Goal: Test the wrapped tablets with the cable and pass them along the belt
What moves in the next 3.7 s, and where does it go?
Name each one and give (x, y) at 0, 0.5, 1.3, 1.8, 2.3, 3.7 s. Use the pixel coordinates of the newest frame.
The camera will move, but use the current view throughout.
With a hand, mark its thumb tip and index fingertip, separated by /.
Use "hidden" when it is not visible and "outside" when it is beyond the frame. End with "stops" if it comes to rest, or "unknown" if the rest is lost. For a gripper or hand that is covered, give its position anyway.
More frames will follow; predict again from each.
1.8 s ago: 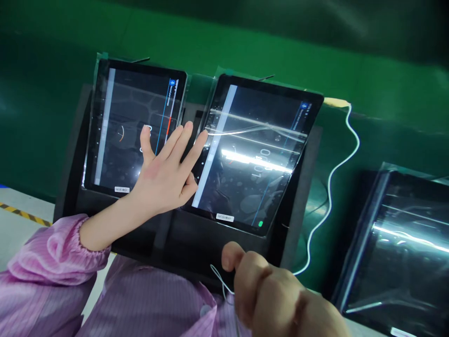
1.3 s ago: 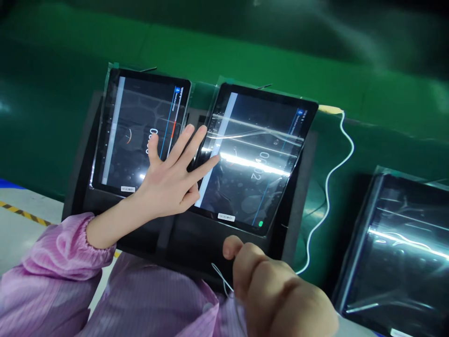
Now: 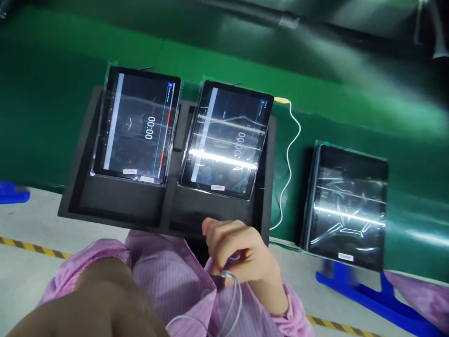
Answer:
black foam tray: (170, 173) (170, 173) (159, 164) (159, 165) (156, 169) (156, 169)
white earphone cable with yellow plug: (279, 220) (232, 256) (217, 244) (248, 210) (222, 192) (218, 176)
right hand: (227, 301)/(220, 279) (248, 244)/(232, 235) (247, 105)/(243, 106) (238, 102)/(244, 110) (195, 77)/(200, 78) (163, 94)/(164, 96)

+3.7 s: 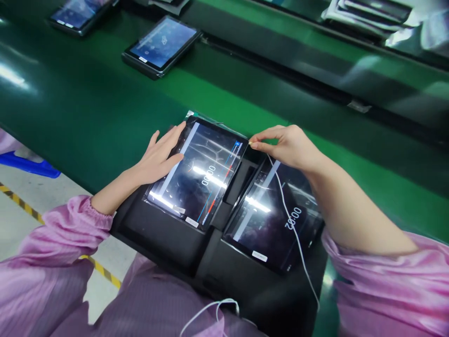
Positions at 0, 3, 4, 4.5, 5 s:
black foam tray: (221, 225) (221, 225) (221, 225) (242, 236) (243, 231)
film-wrapped tablet with two labels: (198, 173) (198, 173) (198, 173) (211, 174) (212, 170)
film-wrapped tablet with one label: (275, 215) (275, 215) (275, 215) (293, 213) (299, 215)
white earphone cable with yellow plug: (309, 276) (302, 258) (313, 283) (259, 270) (259, 270)
left hand: (182, 153)/(184, 122) (183, 159)/(182, 129) (182, 159)/(182, 127) (182, 186)/(170, 154) unknown
right hand: (248, 144)/(246, 145) outside (234, 319)/(223, 309) outside outside/(438, 325)

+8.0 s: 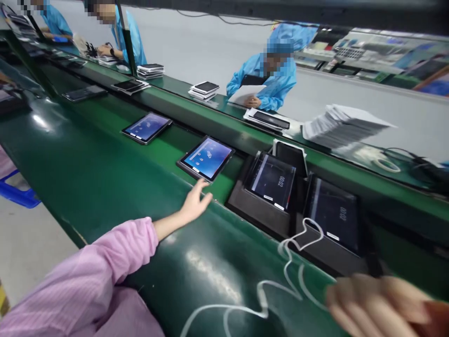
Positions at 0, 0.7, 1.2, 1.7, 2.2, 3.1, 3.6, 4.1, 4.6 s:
white earphone cable with yellow plug: (288, 262) (224, 287) (182, 303) outside outside outside outside outside outside
film-wrapped tablet with one label: (207, 158) (213, 161) (199, 202) (205, 234) (180, 259) (186, 254) stops
left hand: (214, 193)/(212, 185) (196, 153)/(195, 156) (178, 193)/(185, 188) (175, 240)/(182, 215) (147, 259)/(159, 246) (168, 239)/(179, 228) (169, 271)/(181, 256) (178, 251)/(188, 239) (175, 227)/(182, 210)

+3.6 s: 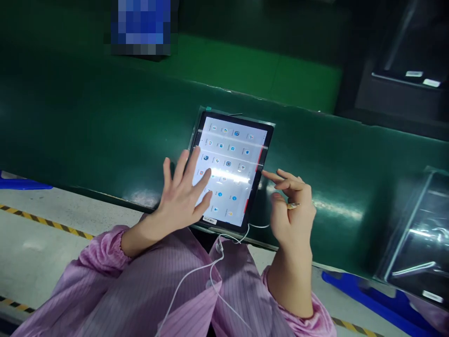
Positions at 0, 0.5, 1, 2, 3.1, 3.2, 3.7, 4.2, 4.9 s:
white earphone cable with yellow plug: (221, 251) (221, 251) (224, 247) (255, 233) (254, 238) (256, 240) (258, 231) (260, 249) (257, 244)
left hand: (209, 193)/(216, 176) (213, 173)/(218, 157) (198, 151)/(198, 129) (191, 147)/(197, 127) (223, 172)/(202, 124) (222, 171)/(202, 123) (221, 168)/(203, 123) (214, 160)/(203, 124) (202, 154)/(200, 128)
right hand: (274, 194)/(272, 192) (290, 194)/(289, 195) (284, 182)/(271, 170) (285, 126)/(284, 135) (291, 120)/(281, 123) (314, 127)/(301, 126) (243, 261)/(230, 254) (276, 261)/(267, 264) (267, 267)/(260, 262)

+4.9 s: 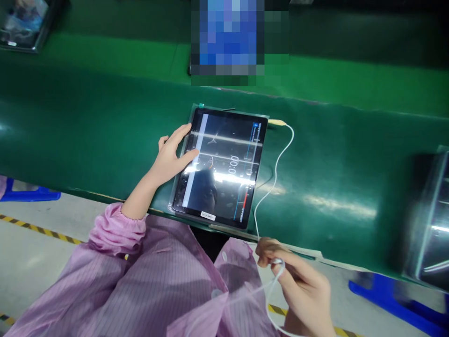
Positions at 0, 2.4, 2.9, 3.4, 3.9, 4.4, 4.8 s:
white earphone cable with yellow plug: (258, 239) hidden (272, 231) (266, 237) (270, 238) stops
left hand: (196, 151)/(194, 126) (199, 158)/(195, 125) (200, 166)/(196, 126) (200, 152)/(197, 125) (194, 221)/(179, 171) stops

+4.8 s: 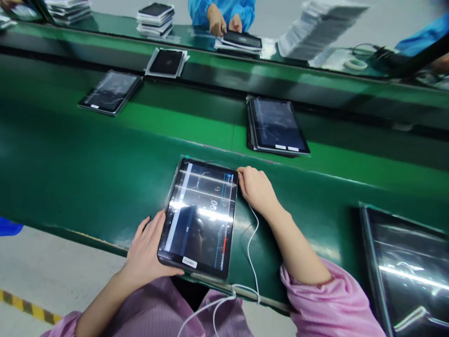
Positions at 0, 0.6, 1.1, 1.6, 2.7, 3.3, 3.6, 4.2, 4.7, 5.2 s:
white earphone cable with yellow plug: (254, 288) (254, 289) (265, 250) (279, 218) outside outside (228, 335) (228, 336) outside (231, 325)
film-wrapped tablet with one label: (199, 217) (200, 220) (220, 169) (240, 109) (245, 152) stops
film-wrapped tablet with two labels: (277, 126) (277, 126) (290, 127) (312, 124) (201, 234) (205, 231) stops
left hand: (180, 267)/(166, 211) (177, 258)/(164, 212) (198, 211)/(188, 173) (230, 144)/(218, 125) (203, 232)/(175, 187) (206, 263)/(204, 232) (200, 270)/(210, 255) (194, 251)/(200, 232) (184, 224)/(189, 206) (183, 261)/(166, 209)
right hand: (238, 175)/(233, 174) (235, 174)/(242, 179) (301, 140)/(292, 143) (312, 130)/(310, 148) (247, 327)/(238, 301) (256, 291)/(245, 276) (256, 289)/(263, 278) (269, 284)/(271, 270) (261, 278)/(260, 256) (252, 213)/(253, 208)

